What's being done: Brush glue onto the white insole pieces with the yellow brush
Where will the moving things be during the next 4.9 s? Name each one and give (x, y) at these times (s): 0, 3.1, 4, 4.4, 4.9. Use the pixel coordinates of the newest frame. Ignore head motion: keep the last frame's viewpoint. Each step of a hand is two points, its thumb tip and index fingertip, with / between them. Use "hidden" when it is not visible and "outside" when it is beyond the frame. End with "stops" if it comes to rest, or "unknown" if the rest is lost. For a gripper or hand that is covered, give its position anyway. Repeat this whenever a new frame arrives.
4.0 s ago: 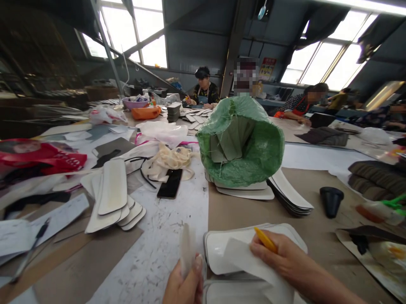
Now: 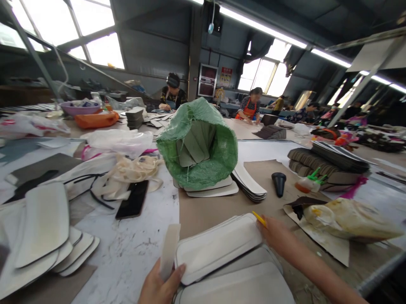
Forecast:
yellow glue brush: (261, 220) (304, 260) (222, 240) (234, 237) (268, 228)
bunch of translucent strips: (169, 252) (154, 284) (168, 253) (169, 255) (167, 257)
left hand: (185, 261)/(182, 258) (176, 282)/(167, 300) (183, 264)/(183, 271) (181, 263)/(185, 260) (181, 264)/(184, 261)
right hand: (261, 222)/(260, 228) (291, 256)/(293, 264) (214, 234)/(219, 238) (223, 233)/(228, 238) (256, 224)/(259, 226)

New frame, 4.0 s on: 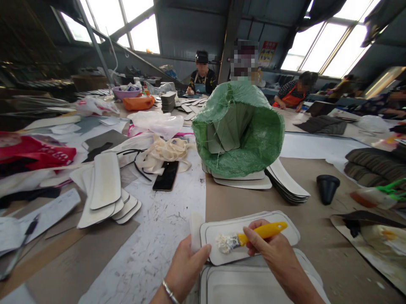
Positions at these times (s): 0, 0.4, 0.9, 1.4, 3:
yellow glue brush: (254, 235) (267, 235) (317, 238) (253, 276) (300, 244)
left hand: (210, 245)/(210, 251) (209, 244)/(211, 241) (208, 244)/(209, 242) (209, 246)/(210, 245) (208, 246)/(208, 248)
right hand: (246, 226)/(250, 232) (255, 227)/(259, 234) (301, 229)/(303, 232) (243, 275)/(241, 270) (289, 241)/(286, 237)

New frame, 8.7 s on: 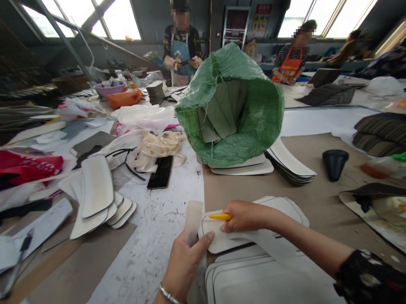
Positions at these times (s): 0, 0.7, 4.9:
yellow glue brush: (222, 217) (290, 206) outside
bunch of translucent strips: (193, 222) (194, 222) (202, 262)
white insole piece: (252, 225) (252, 225) (303, 301)
translucent strip: (270, 245) (250, 227) (297, 293)
left hand: (212, 231)/(206, 236) (212, 232)/(203, 242) (220, 302)/(217, 272)
right hand: (225, 230)/(230, 231) (290, 213)/(292, 216) outside

